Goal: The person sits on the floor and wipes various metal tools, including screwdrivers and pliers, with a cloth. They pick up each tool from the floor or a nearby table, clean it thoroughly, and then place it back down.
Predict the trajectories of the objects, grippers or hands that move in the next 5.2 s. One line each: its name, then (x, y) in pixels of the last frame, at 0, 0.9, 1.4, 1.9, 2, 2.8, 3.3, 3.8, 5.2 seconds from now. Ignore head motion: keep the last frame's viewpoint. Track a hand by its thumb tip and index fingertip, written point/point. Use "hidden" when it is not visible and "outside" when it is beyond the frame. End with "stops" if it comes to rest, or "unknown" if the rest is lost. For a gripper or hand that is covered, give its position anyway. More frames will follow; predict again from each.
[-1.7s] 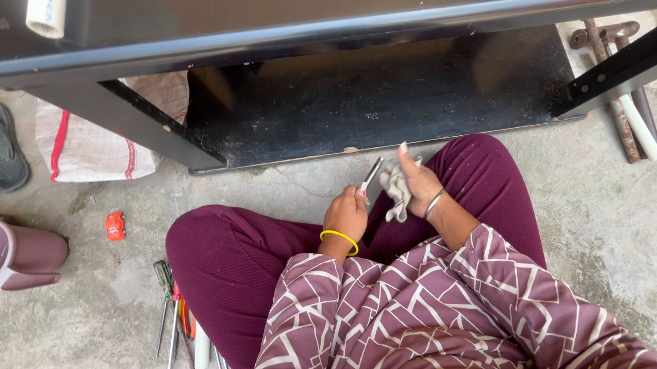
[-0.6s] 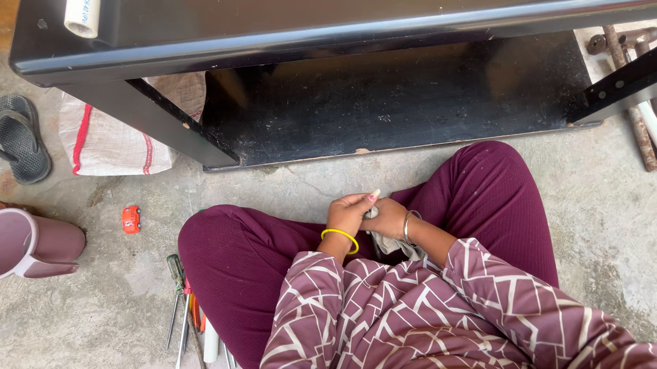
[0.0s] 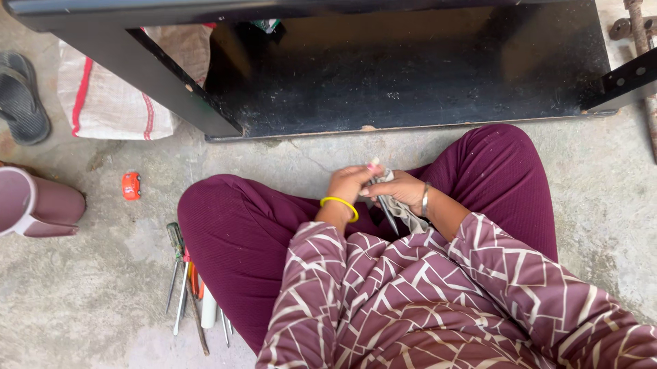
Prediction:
grey wiping cloth: (398, 207) (403, 181) (384, 180) (359, 187) (371, 184) (404, 167) (518, 42) outside outside
small steel chisel: (386, 208) (362, 177) (348, 170) (348, 180) (354, 173) (357, 139) outside outside hidden
left hand: (374, 165)/(378, 167) (336, 159)/(339, 175) (331, 164)/(336, 181) (336, 177)/(339, 189) (336, 176)/(339, 187) (344, 126)/(336, 132) outside outside outside
right hand: (365, 191)/(366, 189) (391, 148)/(397, 152) (384, 173)/(378, 150) (366, 193)/(351, 168) (377, 180)/(361, 156) (380, 158)/(380, 139) outside outside outside

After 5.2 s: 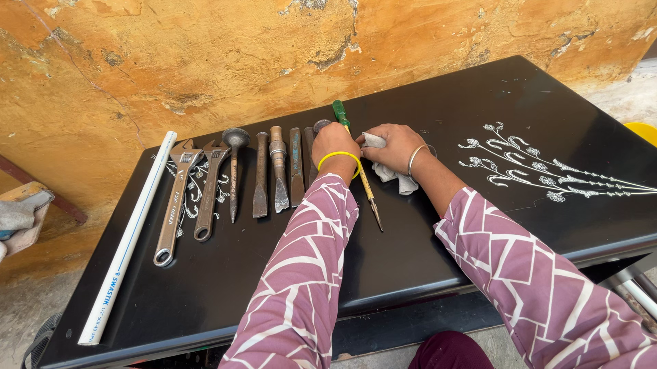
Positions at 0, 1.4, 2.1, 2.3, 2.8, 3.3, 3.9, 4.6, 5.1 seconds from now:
grey wiping cloth: (388, 164) (391, 184) (334, 273) (247, 368) outside outside outside outside outside
left hand: (361, 144)/(343, 141) (332, 188)/(319, 187) (245, 288)/(237, 282) outside/(164, 363) outside outside outside outside outside
right hand: (364, 155)/(360, 144) (366, 174)/(366, 159) (303, 255)/(303, 235) (212, 357)/(205, 335) outside outside outside outside outside

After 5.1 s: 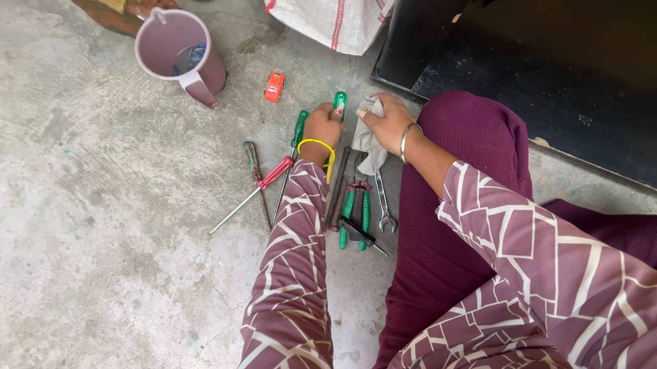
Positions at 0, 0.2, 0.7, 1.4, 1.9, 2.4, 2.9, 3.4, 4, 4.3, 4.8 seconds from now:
grey wiping cloth: (370, 136) (369, 135) (541, 140) (609, 173) (597, 171) (648, 208) (567, 162) (629, 209) (581, 169) (626, 193) (630, 193)
green-handled screwdriver with yellow shaft: (331, 164) (373, 169) outside outside outside outside outside outside outside outside outside
left hand: (340, 112)/(335, 111) (344, 79)/(347, 85) (535, 34)/(522, 40) (568, 136)/(551, 145) (558, 133)/(552, 134) (543, 123)/(530, 126) (538, 128)/(521, 123) (553, 128)/(530, 130) (533, 124)/(519, 121) (524, 120)/(512, 117) (526, 118)/(516, 113)
right hand: (360, 112)/(372, 97) (371, 98)/(368, 96) (525, 109)/(519, 106) (600, 184)/(604, 165) (592, 180)/(600, 163) (623, 211)/(630, 196) (557, 171)/(564, 153) (610, 212)/(616, 196) (579, 180)/(582, 155) (619, 202)/(623, 179) (622, 190)/outside

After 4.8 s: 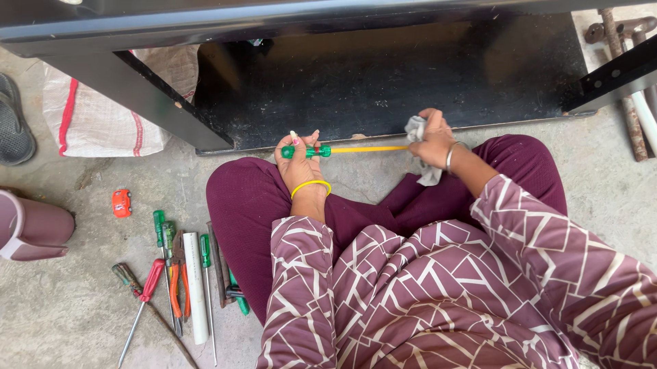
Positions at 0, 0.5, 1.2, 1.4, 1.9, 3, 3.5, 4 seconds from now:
grey wiping cloth: (421, 147) (316, 153) (319, 163) (350, 165) (358, 163) (345, 174) (391, 175) (397, 173)
green-handled screwdriver with yellow shaft: (370, 150) (358, 154) (347, 159) (348, 162) (347, 161) (364, 168) stops
left hand: (295, 137)/(290, 135) (281, 135)/(289, 118) (283, 144)/(293, 120) (290, 143)/(290, 120) (275, 138)/(290, 144) (290, 143)/(303, 164) (282, 144)/(299, 163) (276, 150)/(297, 163)
right hand: (413, 148)/(425, 111) (331, 163)/(300, 136) (335, 174)/(307, 157) (353, 174)/(336, 154) (364, 173)/(345, 152) (351, 185)/(338, 157) (399, 179)/(383, 157) (401, 179)/(388, 156)

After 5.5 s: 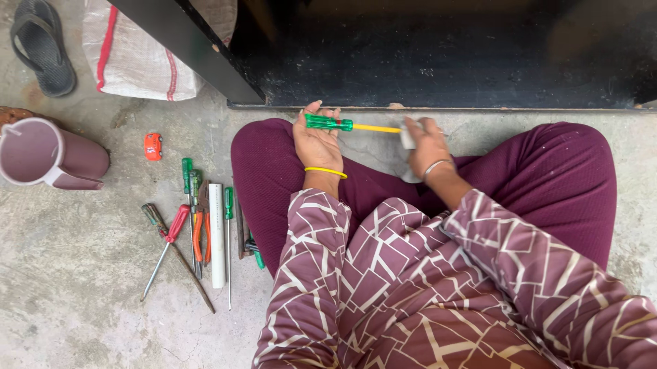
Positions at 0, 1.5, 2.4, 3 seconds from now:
grey wiping cloth: (409, 141) (401, 140) (342, 136) (331, 135)
green-handled screwdriver with yellow shaft: (372, 128) (384, 124) (386, 132) (379, 133)
left hand: (298, 111)/(318, 103) (331, 100)/(323, 116) (298, 106)/(333, 93) (305, 109)/(330, 98)
right hand: (412, 152)/(406, 117) (404, 145)/(394, 112) (350, 143)/(325, 125) (338, 142)/(317, 127)

